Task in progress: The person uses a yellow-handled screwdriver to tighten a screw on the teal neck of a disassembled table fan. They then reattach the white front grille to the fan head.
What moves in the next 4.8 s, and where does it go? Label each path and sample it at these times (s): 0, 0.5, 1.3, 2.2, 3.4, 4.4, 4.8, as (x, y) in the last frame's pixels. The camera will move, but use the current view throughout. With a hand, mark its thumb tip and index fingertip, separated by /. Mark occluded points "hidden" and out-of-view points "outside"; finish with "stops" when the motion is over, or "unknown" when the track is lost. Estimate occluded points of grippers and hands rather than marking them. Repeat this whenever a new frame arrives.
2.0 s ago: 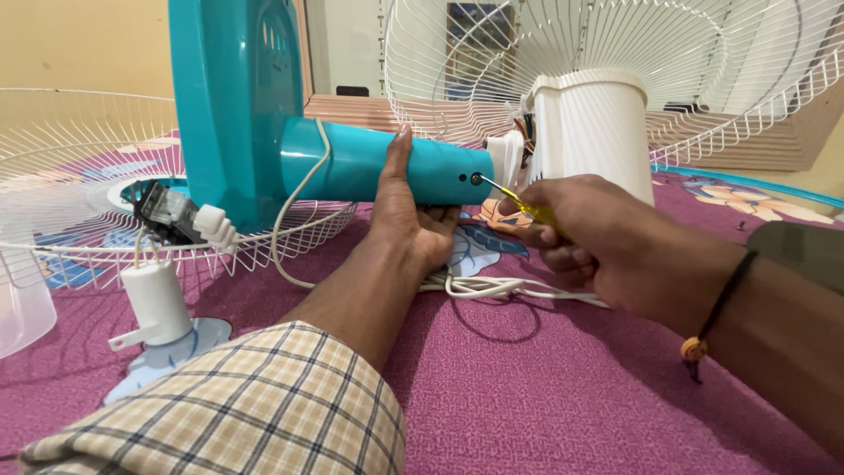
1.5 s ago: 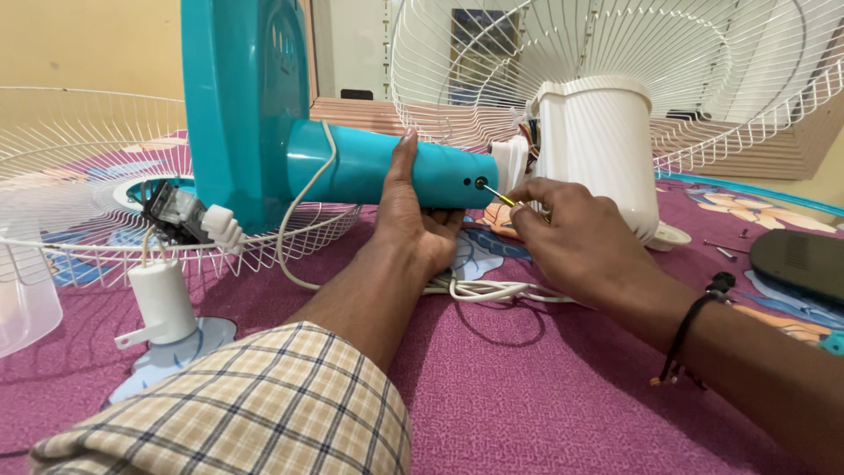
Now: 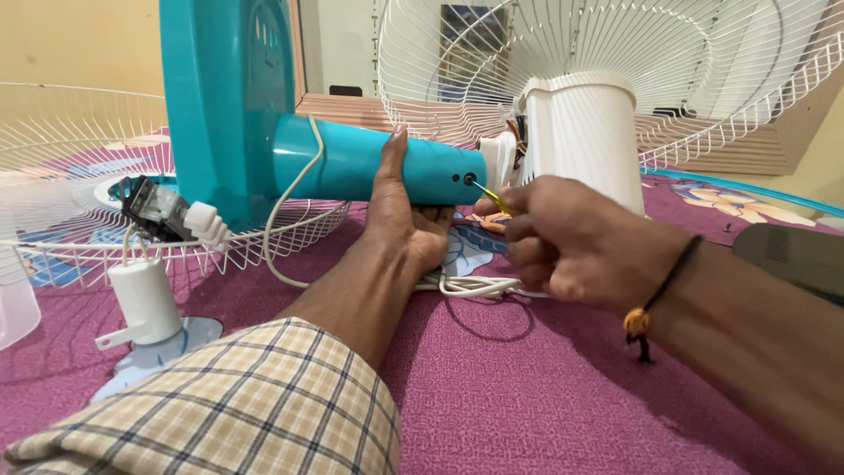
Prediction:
right hand: (514, 197)/(486, 215) (511, 192)/(477, 201) (510, 204)/(503, 194) (503, 193)/(489, 188) (518, 179)/(492, 202) (500, 190)/(493, 192) (495, 191)/(494, 198)

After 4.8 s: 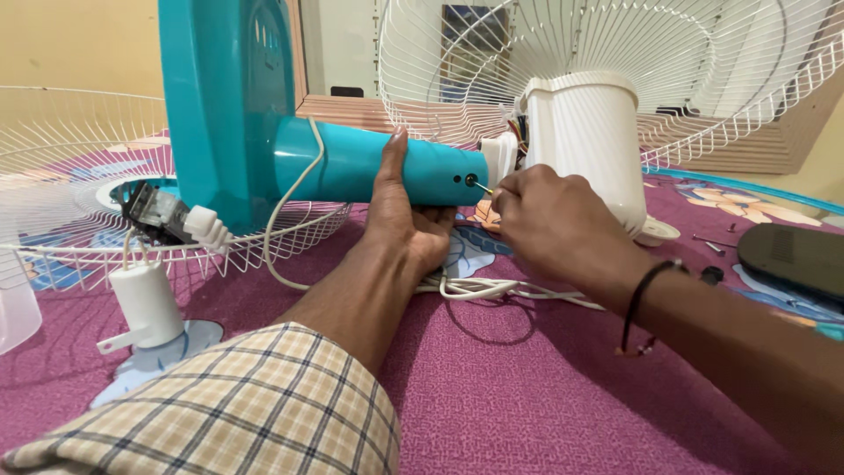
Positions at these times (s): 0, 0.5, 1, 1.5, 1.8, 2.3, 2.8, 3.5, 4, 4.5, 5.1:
yellow-handled screwdriver: (492, 193) (505, 201) (498, 206) (569, 185) (561, 198) (535, 182) (535, 202) (723, 209) (657, 218) (628, 263) (699, 278)
teal and white table fan with rear grille: (435, 173) (437, 173) (434, 176) (436, 174) (433, 173) (434, 172) (433, 169) (440, 163) (392, 157) (388, 195) (417, 198)
left hand: (397, 133)/(420, 157) (399, 133)/(425, 160) (392, 135)/(415, 162) (393, 132)/(426, 170) (385, 130)/(429, 162) (381, 127)/(430, 160) (383, 123)/(422, 164) (430, 126)/(451, 169) (395, 126)/(400, 165) (380, 163)/(393, 197) (408, 164)/(423, 197)
right hand: (498, 194)/(498, 201) (517, 193)/(485, 208) (510, 198)/(475, 208) (564, 174)/(530, 200) (547, 189)/(527, 215) (538, 190)/(527, 218) (531, 208)/(523, 231) (677, 194)/(666, 203) (650, 200)/(657, 194) (620, 241)/(650, 222) (644, 229)/(657, 232)

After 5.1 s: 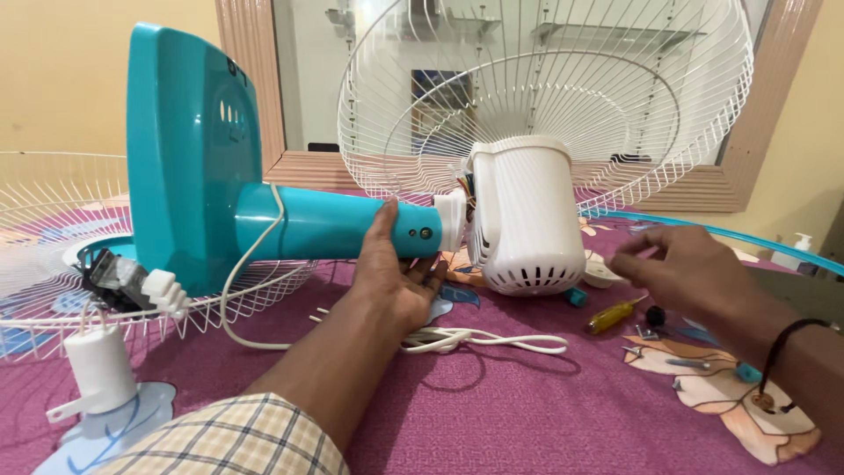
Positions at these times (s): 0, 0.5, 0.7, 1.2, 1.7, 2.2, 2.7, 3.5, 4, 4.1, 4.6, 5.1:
teal and white table fan with rear grille: (400, 230) (415, 209) (425, 210) (420, 209) (416, 210) (415, 205) (423, 206) (412, 193) stops
left hand: (391, 199)/(406, 228) (406, 177)/(427, 209) (420, 178)/(432, 211) (412, 178)/(422, 203) (411, 175)/(422, 204) (469, 174)/(457, 230) (473, 185)/(466, 215) (417, 169)/(437, 208) (418, 177)/(445, 197) (416, 177)/(442, 196) (414, 177)/(446, 199) (406, 183)/(449, 206)
right hand: (607, 261)/(621, 263) (565, 213)/(599, 208) (539, 240)/(576, 212) (543, 250)/(586, 193) (608, 148)/(712, 68) (640, 95)/outside (688, 95)/(772, 21) (694, 138)/(791, 88) (696, 183)/(829, 151) (696, 183)/(832, 155) (688, 183)/(811, 129) (843, 98)/(791, 161)

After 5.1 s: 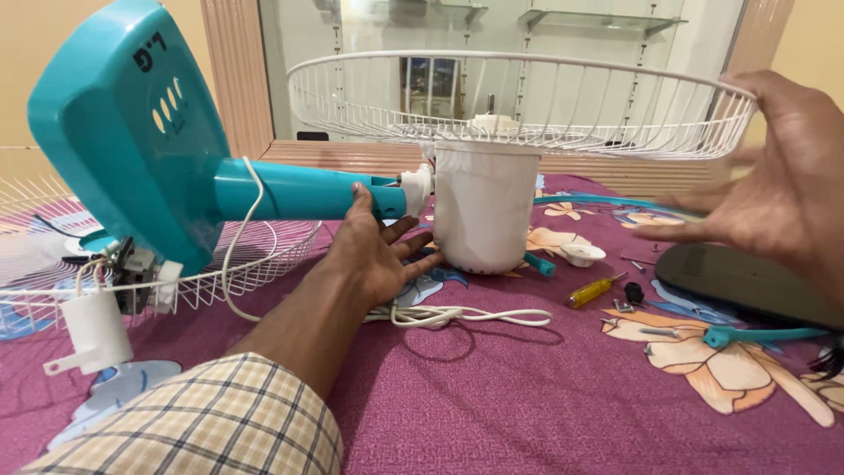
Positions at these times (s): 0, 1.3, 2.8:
teal and white table fan with rear grille: (364, 198) (334, 182) (341, 180)
left hand: (356, 186)/(403, 206) (292, 188)/(341, 192) (273, 153)/(304, 172)
right hand: (727, 88)/(702, 148) (576, 170)/(559, 182) (599, 225)/(591, 232)

